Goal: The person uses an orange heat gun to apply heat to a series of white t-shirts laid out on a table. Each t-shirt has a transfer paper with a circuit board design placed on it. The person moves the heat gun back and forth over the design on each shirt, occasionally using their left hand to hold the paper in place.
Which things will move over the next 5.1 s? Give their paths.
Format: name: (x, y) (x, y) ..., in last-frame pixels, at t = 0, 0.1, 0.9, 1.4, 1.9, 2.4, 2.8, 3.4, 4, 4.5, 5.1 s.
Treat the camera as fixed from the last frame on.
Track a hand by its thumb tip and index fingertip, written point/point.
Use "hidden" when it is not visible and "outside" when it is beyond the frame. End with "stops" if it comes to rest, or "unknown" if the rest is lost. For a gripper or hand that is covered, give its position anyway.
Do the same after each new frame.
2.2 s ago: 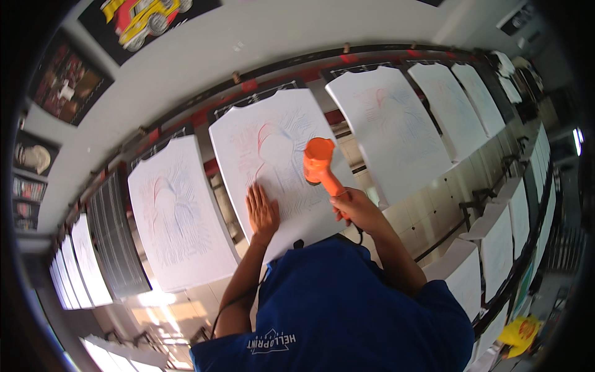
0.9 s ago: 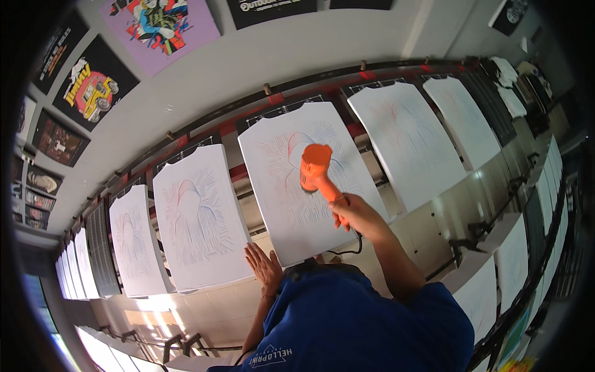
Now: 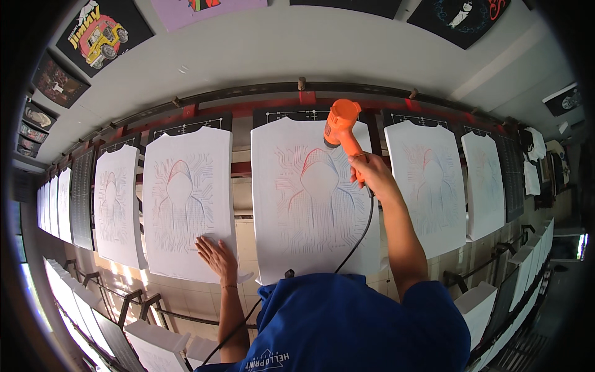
orange heat gun: (341, 125) (340, 122) (359, 128) (369, 130) (375, 143) (360, 155) (347, 141) (346, 150) (378, 157) (378, 176) (360, 176)
right hand: (351, 158)/(352, 165) (350, 156)/(351, 163) (367, 161)/(367, 170) (376, 158)/(376, 164) (384, 172)/(382, 180) (378, 187)/(379, 195) (361, 175)/(361, 182) (362, 182)/(363, 190) (382, 190)/(382, 198) (388, 210)/(387, 219) (373, 211)/(372, 216)

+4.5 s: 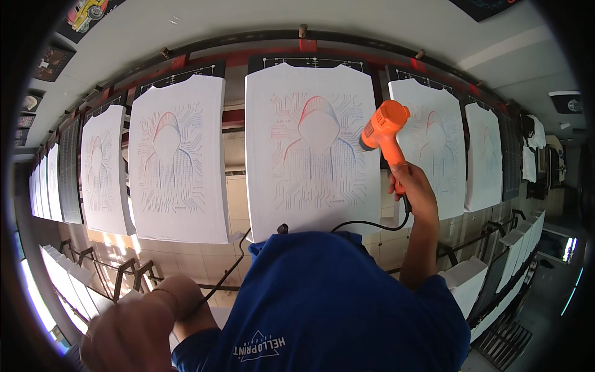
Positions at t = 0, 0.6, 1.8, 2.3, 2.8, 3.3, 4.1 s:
orange heat gun: (385, 127) (365, 125) (383, 169) (385, 187) (378, 199) (369, 183) (378, 159)
right hand: (394, 164)/(392, 175) (379, 164)/(376, 170) (387, 210)/(384, 214) (391, 228)/(387, 231) (386, 240)/(382, 241) (375, 226)/(371, 227) (379, 196)/(375, 203)

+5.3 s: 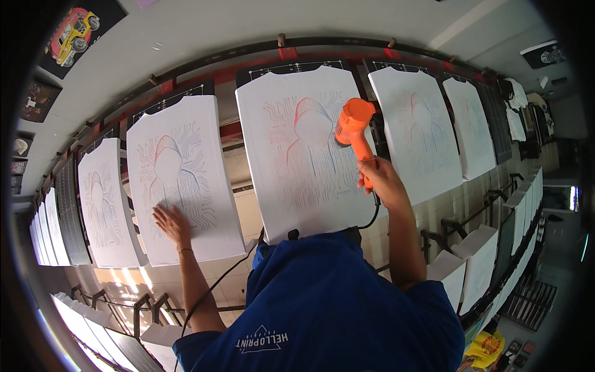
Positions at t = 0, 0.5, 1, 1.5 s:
orange heat gun: (354, 123) (358, 151) (356, 178) (358, 165)
right hand: (360, 162)/(361, 169) (369, 192)/(368, 197) (372, 219)/(370, 222) (369, 208)/(366, 211)

